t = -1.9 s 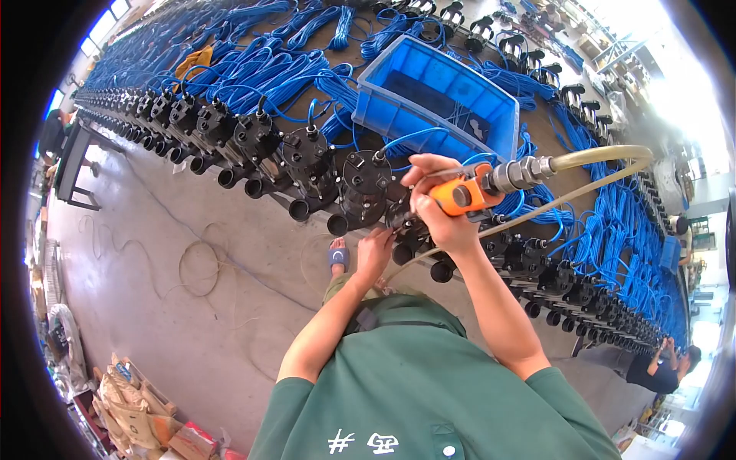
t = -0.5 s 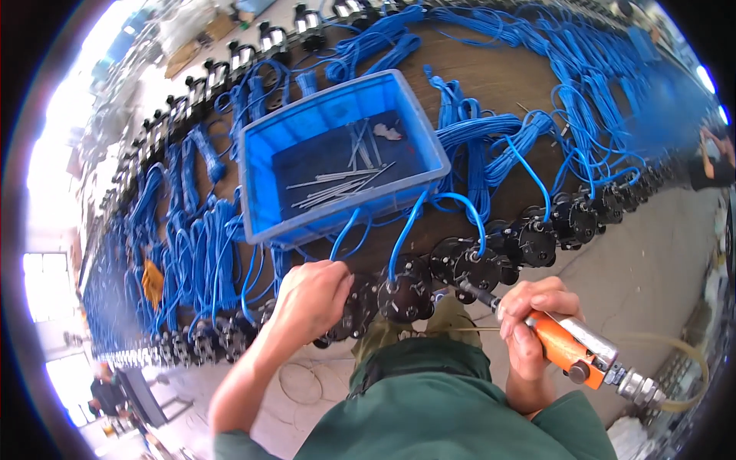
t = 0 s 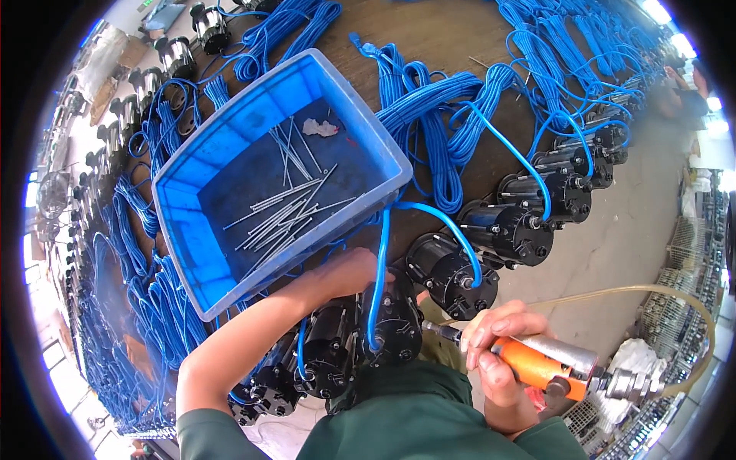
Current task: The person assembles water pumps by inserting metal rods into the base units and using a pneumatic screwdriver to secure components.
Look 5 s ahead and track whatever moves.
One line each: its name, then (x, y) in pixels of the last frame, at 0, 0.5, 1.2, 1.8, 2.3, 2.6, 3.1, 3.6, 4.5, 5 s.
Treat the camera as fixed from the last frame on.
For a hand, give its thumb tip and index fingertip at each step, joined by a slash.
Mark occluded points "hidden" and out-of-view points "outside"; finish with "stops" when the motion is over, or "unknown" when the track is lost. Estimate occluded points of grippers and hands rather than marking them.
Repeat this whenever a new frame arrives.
orange pneumatic screwdriver: (541, 365) (457, 354) (451, 349) (447, 342) (394, 437) (387, 408) (380, 393) (564, 442) (518, 367) (464, 340)
left hand: (369, 280)/(382, 279) (379, 284)/(381, 284) (388, 277)/(390, 276) (357, 298)/(356, 296) (366, 293)/(364, 289) (366, 295)/(362, 292) (353, 289)/(353, 283) (405, 384)/(404, 375) (413, 284)/(417, 284) (410, 283)/(419, 276)
right hand: (480, 354)/(496, 328) (402, 334)/(406, 313) (404, 331)/(410, 303) (400, 326)/(398, 287) (355, 403)/(345, 388) (350, 382)/(340, 371) (342, 370)/(329, 367) (518, 422)/(518, 425) (474, 362)/(454, 350) (424, 350)/(401, 347)

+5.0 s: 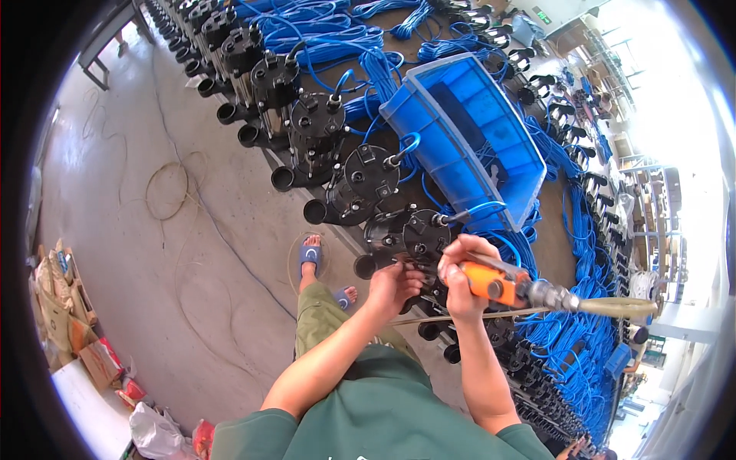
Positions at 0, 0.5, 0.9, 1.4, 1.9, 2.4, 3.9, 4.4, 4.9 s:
orange pneumatic screwdriver: (491, 283) (482, 275) (502, 223) (486, 212) (472, 253) (488, 222) (503, 312) (583, 367) (566, 403)
left hand: (402, 263)/(412, 268) (407, 265)/(374, 212) (404, 265)/(378, 212) (402, 266)/(381, 217) (401, 259)/(373, 210) (390, 276)/(385, 258) (401, 282)/(403, 275) (417, 274)/(426, 266) (469, 283)/(467, 288)
right hand: (451, 263)/(462, 241) (444, 261)/(455, 236) (460, 200)/(479, 177) (448, 195)/(460, 167) (427, 236)/(437, 206) (466, 214)/(473, 202) (466, 297)/(476, 282) (555, 336)/(582, 315) (549, 373)/(569, 368)

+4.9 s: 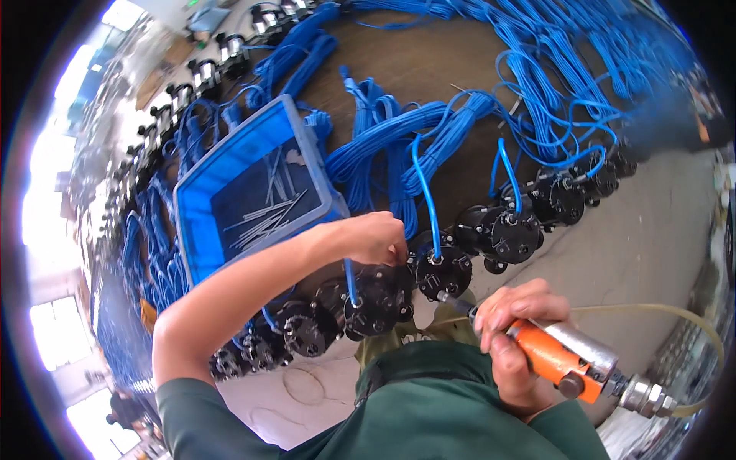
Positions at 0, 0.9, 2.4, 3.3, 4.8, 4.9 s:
orange pneumatic screwdriver: (559, 358) (447, 333) (345, 344) (499, 323) (418, 319) (420, 316)
left hand: (389, 263)/(398, 260) (378, 269)/(385, 264) (372, 279)/(371, 276) (364, 342)/(362, 334) (410, 280)/(415, 275) (411, 281)/(417, 276)
right hand: (491, 336)/(518, 304) (398, 306)/(408, 278) (323, 318)/(313, 307) (408, 331)/(397, 310) (393, 327)/(378, 320) (392, 325)/(378, 319)

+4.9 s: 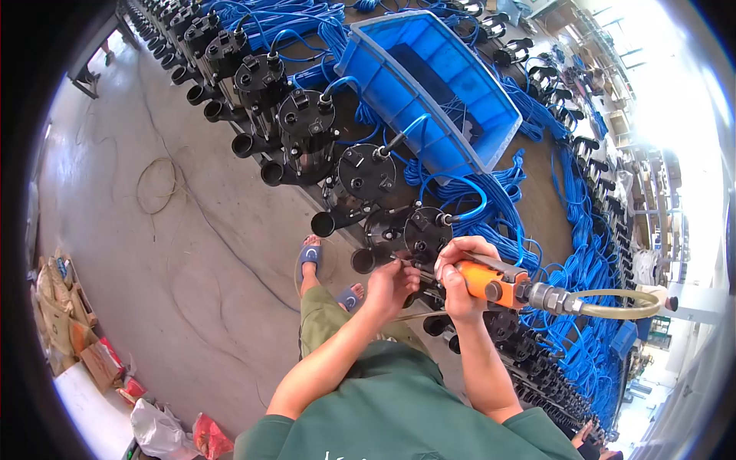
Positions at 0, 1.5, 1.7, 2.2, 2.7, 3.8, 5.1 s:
orange pneumatic screwdriver: (491, 283) (530, 244) (501, 230) (495, 289) (546, 271) (613, 353) (492, 283)
left hand: (398, 262)/(407, 265) (393, 253)/(373, 222) (397, 253)/(377, 227) (392, 261)/(374, 215) (402, 267)/(401, 204) (380, 271)/(368, 243) (402, 274)/(406, 270)
right hand: (448, 265)/(459, 249) (502, 225)/(512, 214) (474, 217)/(485, 205) (456, 268)/(472, 250) (485, 242)/(504, 211) (586, 314)/(600, 294) (455, 280)/(462, 260)

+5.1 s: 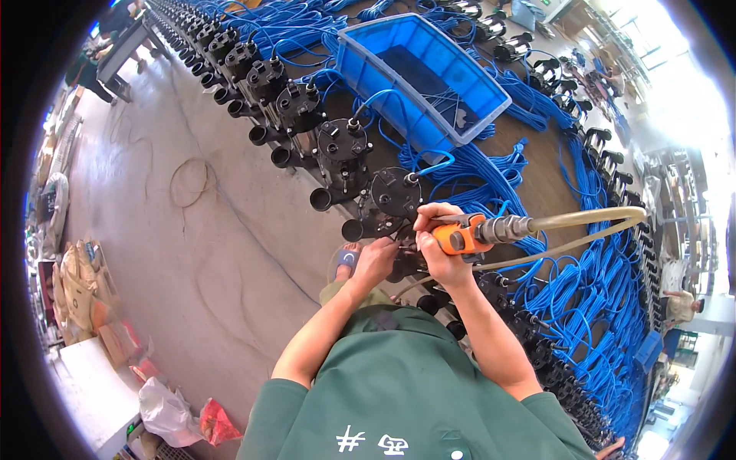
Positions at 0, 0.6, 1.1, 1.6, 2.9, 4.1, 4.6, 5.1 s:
orange pneumatic screwdriver: (458, 237) (598, 318) (552, 352) (540, 327) (523, 259) (526, 221) (521, 307) (507, 289)
left hand: (395, 251)/(399, 247) (450, 186)/(451, 182) (428, 241)/(430, 250) (425, 239)/(426, 246) (412, 228)/(411, 227) (405, 264)/(412, 264) (428, 267)/(433, 268) (425, 269)/(432, 271)
right hand: (419, 234)/(423, 212) (566, 281)/(587, 271) (528, 316)/(548, 311) (517, 288)/(536, 283) (485, 231)/(511, 214) (486, 204)/(503, 173) (487, 292)/(502, 259) (476, 274)/(489, 255)

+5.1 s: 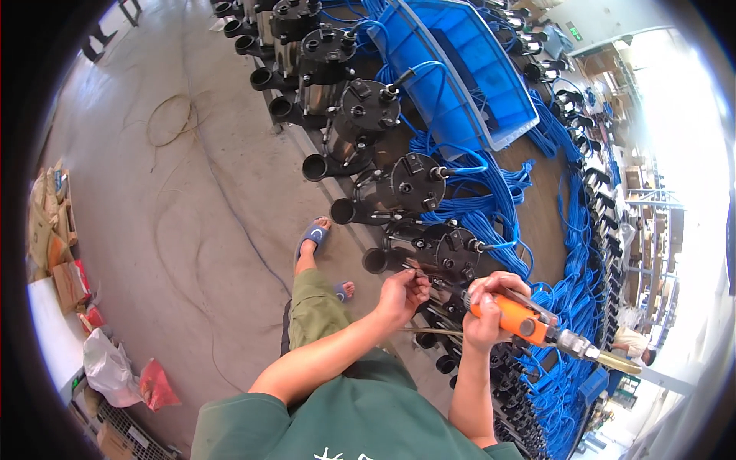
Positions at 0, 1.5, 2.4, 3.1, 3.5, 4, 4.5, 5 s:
orange pneumatic screwdriver: (516, 319) (552, 301) (516, 245) (539, 362) (530, 351) (505, 320) (571, 382) (564, 405)
left hand: (411, 271)/(419, 275) (404, 267)/(400, 223) (408, 281)/(427, 225) (402, 296)/(402, 274) (410, 282)/(410, 277) (411, 286)/(413, 282) (440, 300)/(449, 295) (446, 272)/(447, 281)
right hand: (487, 296)/(506, 280) (525, 265)/(546, 248) (483, 217)/(501, 208) (519, 333)/(538, 322) (508, 332)/(527, 319) (476, 308)/(488, 298) (554, 358)/(578, 341) (552, 377)/(567, 373)

